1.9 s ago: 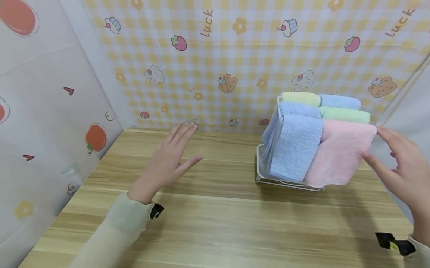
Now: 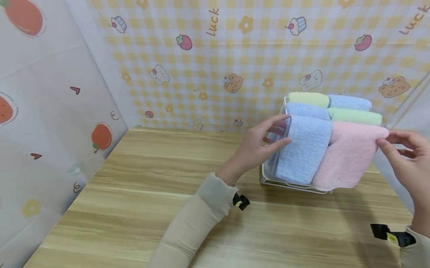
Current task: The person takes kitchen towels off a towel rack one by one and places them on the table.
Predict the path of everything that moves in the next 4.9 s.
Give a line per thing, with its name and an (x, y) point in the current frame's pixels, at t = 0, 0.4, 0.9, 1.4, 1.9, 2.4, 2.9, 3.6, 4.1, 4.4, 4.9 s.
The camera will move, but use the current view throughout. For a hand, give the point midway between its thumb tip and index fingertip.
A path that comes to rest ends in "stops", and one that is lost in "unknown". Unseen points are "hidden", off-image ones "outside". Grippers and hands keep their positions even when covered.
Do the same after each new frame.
light blue towel: (304, 148) (304, 149) (305, 149) (304, 150) (306, 143) (304, 137) (300, 130) (298, 123) (292, 117) (293, 111) (285, 103)
left hand: (290, 128) (300, 124) (306, 120) (306, 123) (307, 117) (305, 110) (296, 104) (290, 98) (277, 92) (277, 85) (261, 79)
right hand: (384, 135) (384, 136) (381, 136) (381, 137) (380, 137) (380, 136) (380, 136) (380, 136) (375, 136) stops

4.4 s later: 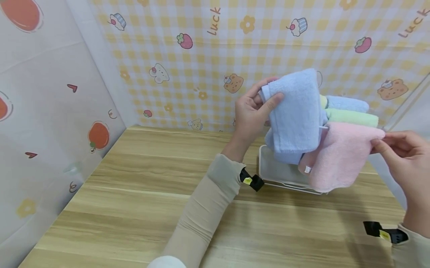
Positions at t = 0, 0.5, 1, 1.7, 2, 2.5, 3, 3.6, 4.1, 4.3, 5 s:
light blue towel: (295, 112) (287, 104) (266, 98) (246, 97) (226, 111) (191, 126) (168, 149) (176, 149) (181, 148) (181, 149) (179, 152)
left hand: (279, 85) (264, 79) (233, 80) (215, 84) (209, 88) (184, 102) (171, 121) (174, 126) (178, 128) (179, 129) (172, 137)

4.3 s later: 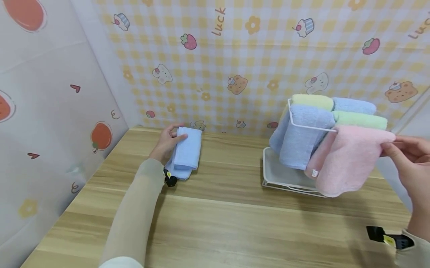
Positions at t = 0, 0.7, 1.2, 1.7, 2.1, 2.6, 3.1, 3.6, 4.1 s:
left hand: (182, 130) (175, 138) (170, 137) (179, 122) (214, 116) (261, 133) (300, 150) (332, 146) (345, 140)

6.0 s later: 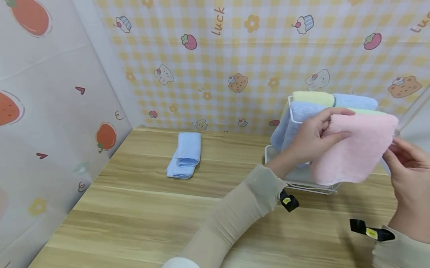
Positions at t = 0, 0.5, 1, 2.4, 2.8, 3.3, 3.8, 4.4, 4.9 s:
pink towel: (353, 148) (339, 145) (320, 139) (283, 102) (263, 107) (235, 127) (219, 146) (215, 154) (212, 156)
left hand: (353, 124) (334, 122) (313, 115) (251, 88) (235, 92) (222, 105) (215, 126) (213, 133) (211, 135)

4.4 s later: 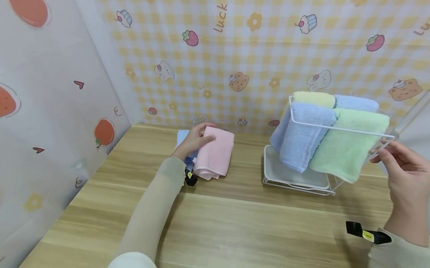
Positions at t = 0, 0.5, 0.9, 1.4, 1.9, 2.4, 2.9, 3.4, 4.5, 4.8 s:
pink towel: (215, 153) (212, 154) (211, 155) (212, 155) (213, 154) (206, 146) stops
left hand: (213, 131) (210, 133) (209, 137) (202, 140) (201, 141) (201, 148) (202, 145) (229, 124) (298, 95) (306, 104)
right hand: (383, 145) (384, 144) (383, 144) (384, 144) (383, 145) (383, 145) (381, 147) (379, 151) (376, 154) (376, 155)

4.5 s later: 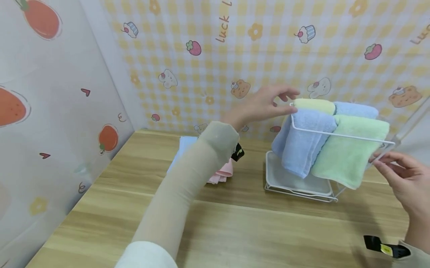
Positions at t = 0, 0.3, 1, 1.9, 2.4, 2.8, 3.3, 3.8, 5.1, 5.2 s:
periwinkle blue towel: (304, 141) (304, 141) (304, 142) (304, 142) (304, 141) (308, 138) (312, 131) (316, 124) (314, 103) (310, 97)
left hand: (299, 102) (306, 110) (306, 117) (306, 117) (309, 115) (311, 110) (311, 103) (310, 97) (289, 79) (282, 78)

